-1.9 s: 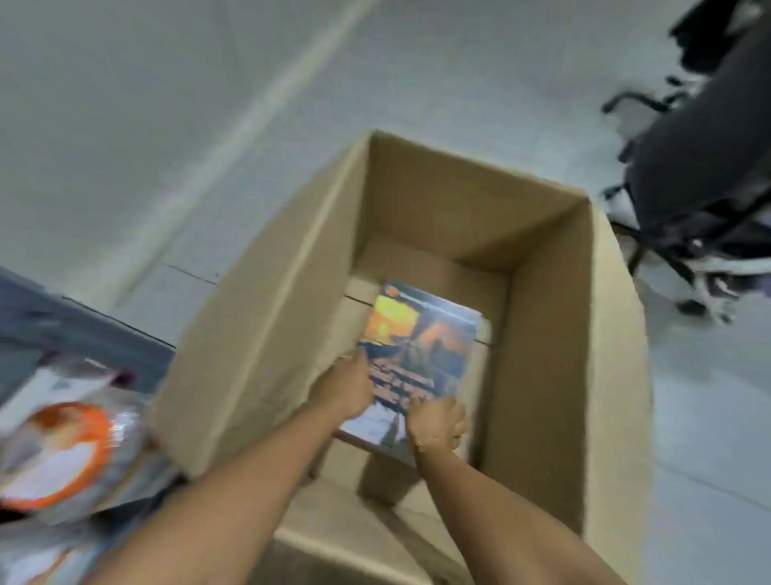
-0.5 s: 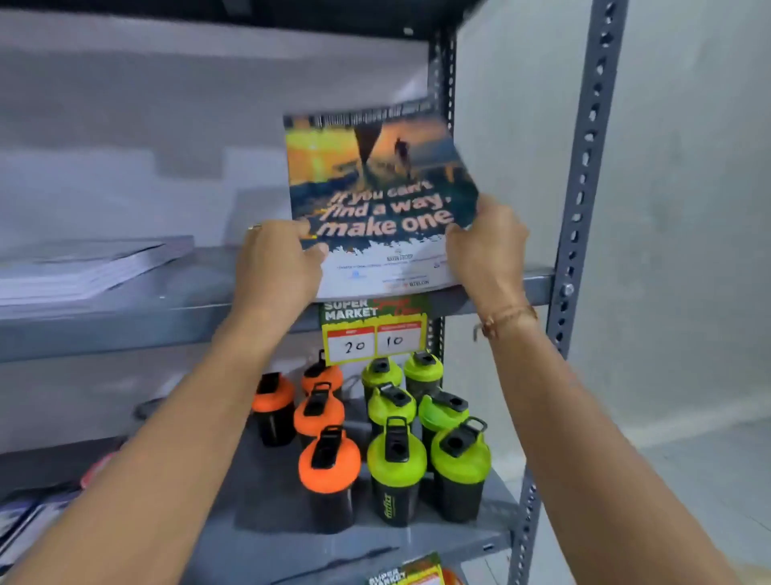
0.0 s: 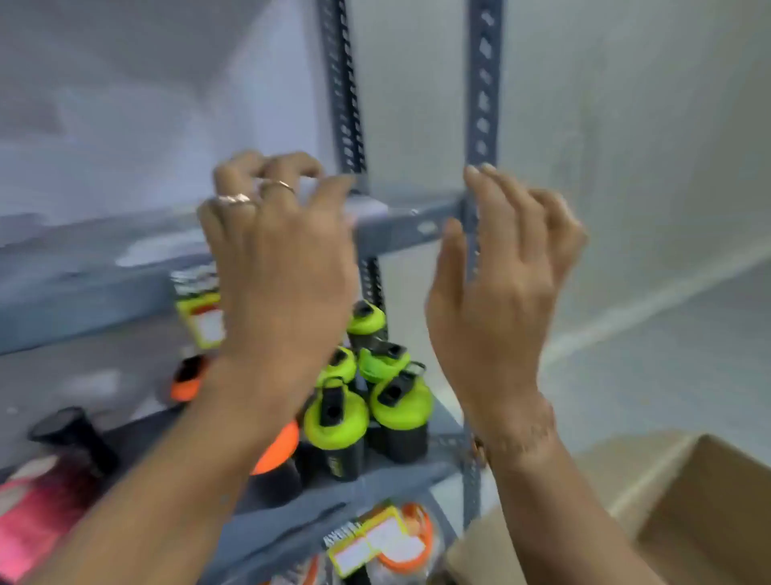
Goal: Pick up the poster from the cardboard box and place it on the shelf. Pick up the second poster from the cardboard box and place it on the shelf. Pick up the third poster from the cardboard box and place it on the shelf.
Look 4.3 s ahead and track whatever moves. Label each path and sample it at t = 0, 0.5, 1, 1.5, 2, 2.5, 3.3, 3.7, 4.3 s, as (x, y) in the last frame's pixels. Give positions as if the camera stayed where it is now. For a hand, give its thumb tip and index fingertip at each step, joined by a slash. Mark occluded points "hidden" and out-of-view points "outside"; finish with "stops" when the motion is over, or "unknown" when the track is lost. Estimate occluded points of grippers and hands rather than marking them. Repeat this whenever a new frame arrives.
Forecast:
sunset poster reading 'If you can't find a way, make one': hidden outside outside outside (406, 102) (214, 185) hidden hidden (212, 214)
colorful poster reading 'Present is a gift, open it': hidden hidden hidden outside hidden hidden outside outside (624, 230)
left hand: (378, 253)/(384, 224) outside outside outside (283, 269)/(236, 217) (130, 214)/(122, 226) outside outside (433, 350)/(428, 304)
right hand: (503, 261)/(502, 221) outside outside outside (522, 238)/(559, 197) (337, 160)/(338, 162) outside outside (633, 388)/(660, 372)

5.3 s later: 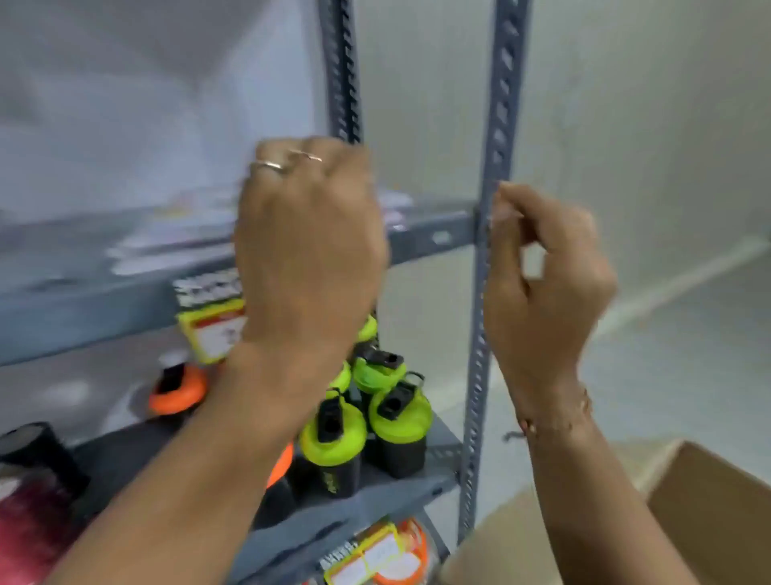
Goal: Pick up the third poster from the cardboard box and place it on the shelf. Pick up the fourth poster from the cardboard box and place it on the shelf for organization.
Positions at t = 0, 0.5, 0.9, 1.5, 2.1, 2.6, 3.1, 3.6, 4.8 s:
colorful poster reading 'Present is a gift, open it': hidden outside outside (744, 443) (234, 77) (240, 184) (247, 182) (250, 181) (245, 185)
left hand: (354, 186)/(362, 165) outside outside (551, 464)/(556, 432) (92, 146)/(106, 146) (176, 219)/(175, 206) (181, 219)/(164, 199) (157, 215)/(154, 197) (145, 219)/(132, 194)
right hand: (517, 205)/(508, 194) outside outside (747, 529)/outside (366, 115)/(363, 104) (322, 195)/(333, 199) (351, 183)/(354, 178) (352, 187)/(360, 175) (354, 192)/(364, 172)

